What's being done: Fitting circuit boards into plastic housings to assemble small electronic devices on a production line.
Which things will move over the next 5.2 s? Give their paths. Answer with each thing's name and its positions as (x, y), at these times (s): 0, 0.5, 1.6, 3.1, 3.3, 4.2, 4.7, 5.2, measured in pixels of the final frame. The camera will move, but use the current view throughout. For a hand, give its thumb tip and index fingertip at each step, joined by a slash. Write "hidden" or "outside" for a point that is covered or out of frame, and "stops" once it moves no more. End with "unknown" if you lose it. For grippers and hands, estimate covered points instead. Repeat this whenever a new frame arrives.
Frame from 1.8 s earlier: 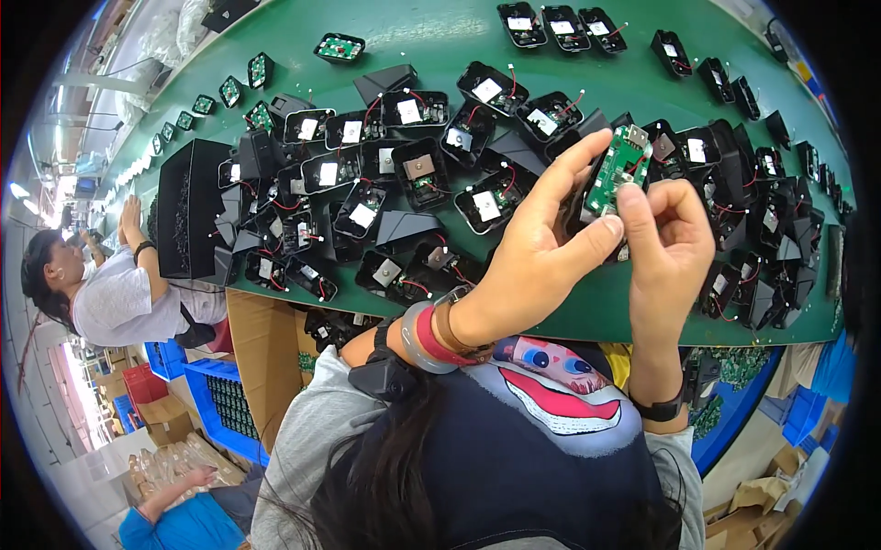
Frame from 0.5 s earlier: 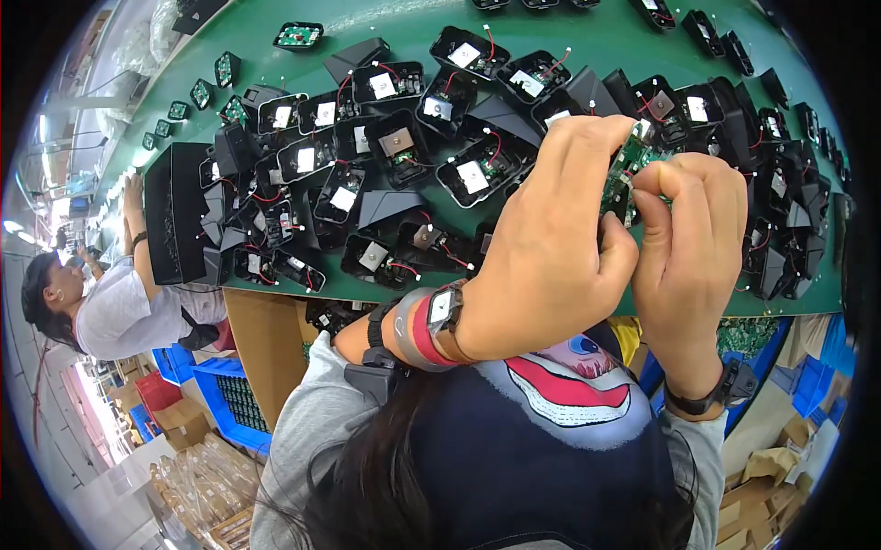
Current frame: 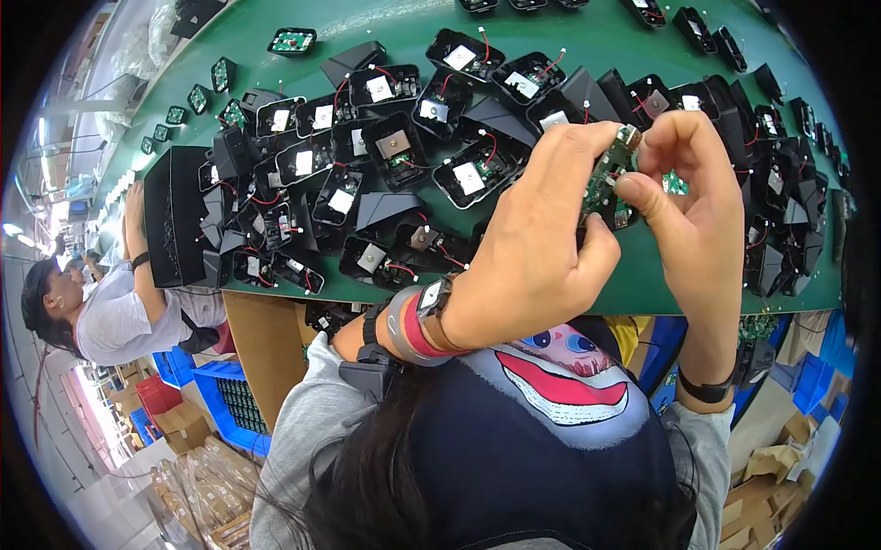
green circuit board: (610, 173) (604, 175) (587, 178) hidden (368, 26) (315, 23) stops
black plastic housing: (595, 199) (587, 199) (571, 185) (353, 47) (363, 29) (315, 26) stops
black plastic housing: (478, 4) (478, 4) (478, 4) (478, 4) (478, 4) (122, 218) hidden hidden
black plastic housing: (527, 3) (527, 3) (527, 3) (527, 3) (527, 3) (153, 112) (259, 159) (277, 132)
black plastic housing: (571, 3) (571, 3) (571, 3) (571, 3) (571, 3) outside outside (519, 248)
left hand: (591, 219)/(614, 135) (598, 207)/(597, 175) (593, 211)/(615, 117) (364, 72)/(383, 38) (361, 20)/(368, 10) (226, 91)/(196, 48) (276, 186)/(265, 117) (531, 152)/(584, 124)
right hand: (621, 177)/(640, 140) (626, 185)/(627, 152) (603, 171)/(614, 122) (585, 274)/(563, 209) (562, 290)/(546, 248) outside outside (559, 236)/(560, 48)

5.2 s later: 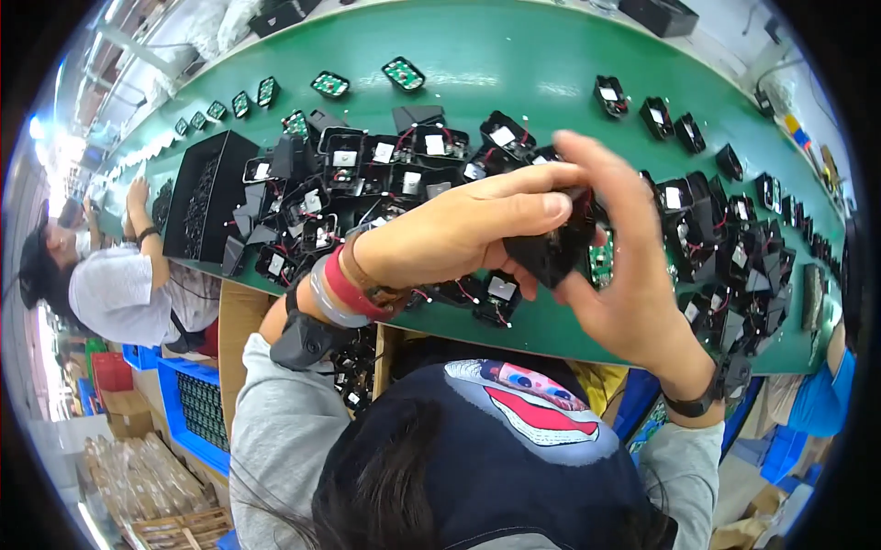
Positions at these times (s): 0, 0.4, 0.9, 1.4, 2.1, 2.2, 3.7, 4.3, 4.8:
black plastic housing: (553, 236) (577, 229) (572, 242) (571, 235) (576, 191) (576, 192) (598, 241) (594, 203) (595, 231)
green circuit board: hidden hidden hidden (632, 238) (602, 203) (602, 203) (611, 203) (623, 200) (612, 206)
left hand: (552, 205)/(582, 197) (559, 219)/(581, 188) (567, 228)/(592, 226) (584, 241)/(606, 234) (577, 233)/(597, 209) (575, 234)/(596, 209) (598, 244)/(605, 237) (596, 252)/(614, 220) (587, 244)/(607, 220)
right hand: (557, 271)/(579, 149) (652, 286)/(658, 256) (630, 260)/(643, 235) (641, 257)/(640, 224) (607, 238)/(621, 220) (608, 235)/(622, 223) (627, 237)/(631, 226) (633, 243)/(653, 217) (622, 240)/(633, 191)

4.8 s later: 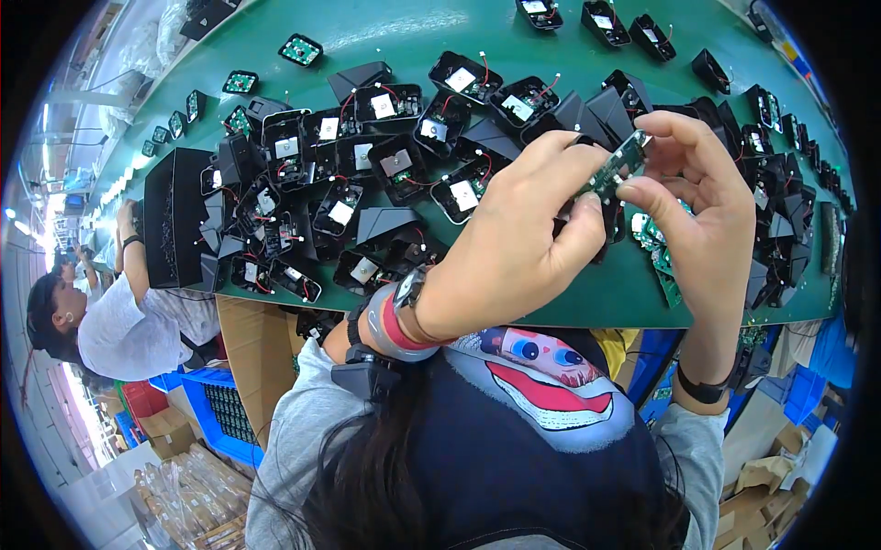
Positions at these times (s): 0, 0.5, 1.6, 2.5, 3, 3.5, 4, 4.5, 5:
black plastic housing: (592, 206) (600, 205) (599, 199) (571, 225) (387, 32) (364, 27) stops
green circuit board: (615, 168) (624, 180) (605, 193) (573, 224) (390, 29) (364, 24) stops
black plastic housing: (538, 12) (538, 12) (538, 12) (538, 12) (538, 12) (538, 12) (538, 12) (490, 62) (535, 118)
green circuit board: hidden hidden hidden hidden hidden (677, 216) (384, 126) (417, 113) (588, 140)
left hand: (586, 206)/(609, 172) (612, 214)/(605, 183) (595, 219)/(611, 144) (549, 219)/(573, 145) (377, 28)/outside (491, 245)/(536, 161) (390, 126)/(405, 106) (406, 135)/(408, 116) (574, 161)/(585, 155)
right hand: (632, 196)/(641, 132) (637, 194)/(646, 139) (613, 198)/(607, 140) (604, 266)/(609, 189) (683, 316)/(689, 289) (677, 243)/(697, 170) (481, 21)/outside (511, 92)/outside (558, 179)/(596, 144)

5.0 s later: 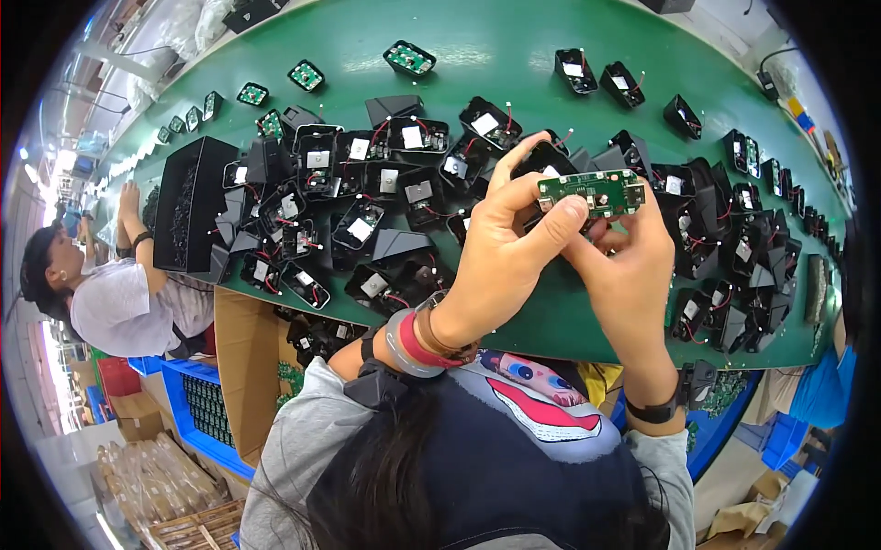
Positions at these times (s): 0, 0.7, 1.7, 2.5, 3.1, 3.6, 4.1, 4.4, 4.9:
black plastic housing: (551, 172) (563, 216) (574, 264) (567, 245) (574, 228) (568, 263) (571, 257) (585, 266) (576, 268)
green circuit board: (591, 194) (589, 218) (593, 225) (593, 239) (594, 237) (583, 240) (596, 247) (600, 254) (590, 252)
left hand: (577, 210)/(587, 206) (566, 213)/(581, 213) (598, 256)/(599, 249) (586, 276)/(590, 232) (587, 258)/(588, 219) (584, 263)/(594, 230) (589, 278)/(606, 207) (589, 281)/(601, 197) (577, 286)/(589, 205)
right hand: (562, 224)/(597, 197) (590, 225)/(597, 211) (610, 234)/(612, 223) (600, 249)/(602, 238) (605, 245)/(611, 229) (603, 238)/(603, 228) (613, 267)/(621, 258) (612, 274)/(625, 258) (598, 277)/(596, 264)

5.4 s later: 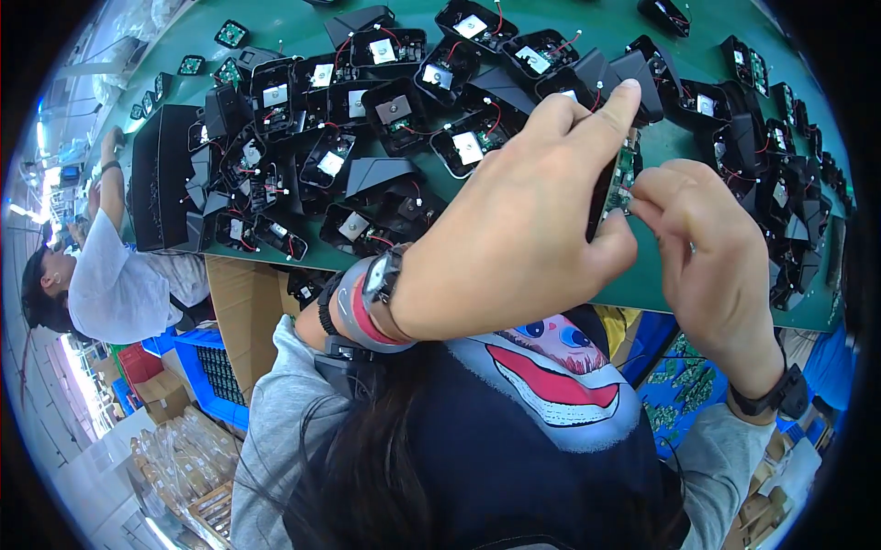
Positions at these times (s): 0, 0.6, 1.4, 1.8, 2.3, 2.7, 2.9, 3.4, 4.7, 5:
black plastic housing: (603, 192) (601, 194) (611, 150) (610, 146) (618, 157) (638, 161) (619, 167) (610, 158) (617, 172) (616, 163)
green circuit board: (624, 176) (627, 171) (643, 153) (613, 140) (620, 158) (644, 193) (641, 191) (644, 185) (635, 172) (616, 157)
left hand: (609, 217)/(617, 96) (610, 204)/(633, 102) (624, 205)/(623, 42) (603, 185)/(594, 38) (606, 180)/(640, 99) (604, 216)/(651, 97) (625, 252)/(626, 104) (632, 245)/(600, 120) (613, 199)/(627, 115) (591, 165)/(602, 89)
right hand: (651, 214)/(651, 188) (655, 176)/(687, 130) (647, 170)/(654, 114) (615, 165)/(632, 102) (628, 175)/(631, 104) (644, 200)/(679, 112) (643, 201)/(657, 146) (672, 166)/(669, 148) (623, 201)/(657, 142) (615, 202)/(647, 130)

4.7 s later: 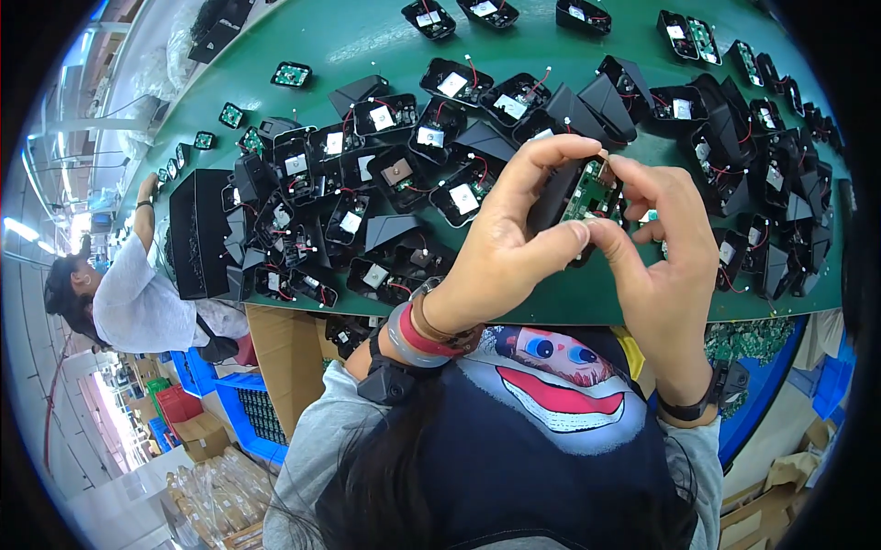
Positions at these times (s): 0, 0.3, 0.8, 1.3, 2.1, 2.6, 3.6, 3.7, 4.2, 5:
black plastic housing: (571, 203) (570, 195) (570, 195) (329, 24) (321, 44) (318, 54) stops
green circuit board: (591, 199) (573, 188) (570, 188) (334, 21) (322, 40) (316, 49) stops
black plastic housing: (428, 19) (428, 19) (428, 19) (428, 19) (434, 13) (625, 62) hidden hidden hidden hidden
black plastic housing: (487, 11) (487, 11) (487, 11) (487, 11) (473, 11) (652, 56) hidden hidden hidden hidden
black plastic housing: (584, 16) (584, 16) (584, 16) (584, 16) (584, 16) (584, 16) (584, 16) (584, 16) (544, 71) (548, 233)
green circuit board: hidden hidden hidden hidden hidden hidden (465, 162) (455, 170) (407, 109) (576, 176)
left hand: (581, 226)/(586, 145) (558, 199)/(560, 127) (574, 214)/(556, 129) (323, 39)/(346, 13) (468, 15)/outside (642, 48)/(637, 27) (476, 158)/(500, 121) (451, 163)/(469, 146) (392, 140)/(409, 135) (548, 179)/(557, 206)
right hand: (596, 226)/(615, 164) (585, 228)/(607, 155) (587, 200)/(580, 164) (571, 271)/(563, 237) (653, 320)/(655, 303) (689, 322)/(694, 312) (564, 114)/(569, 42) (570, 29)/outside (582, 111)/(541, 48) (598, 209)/(590, 188)

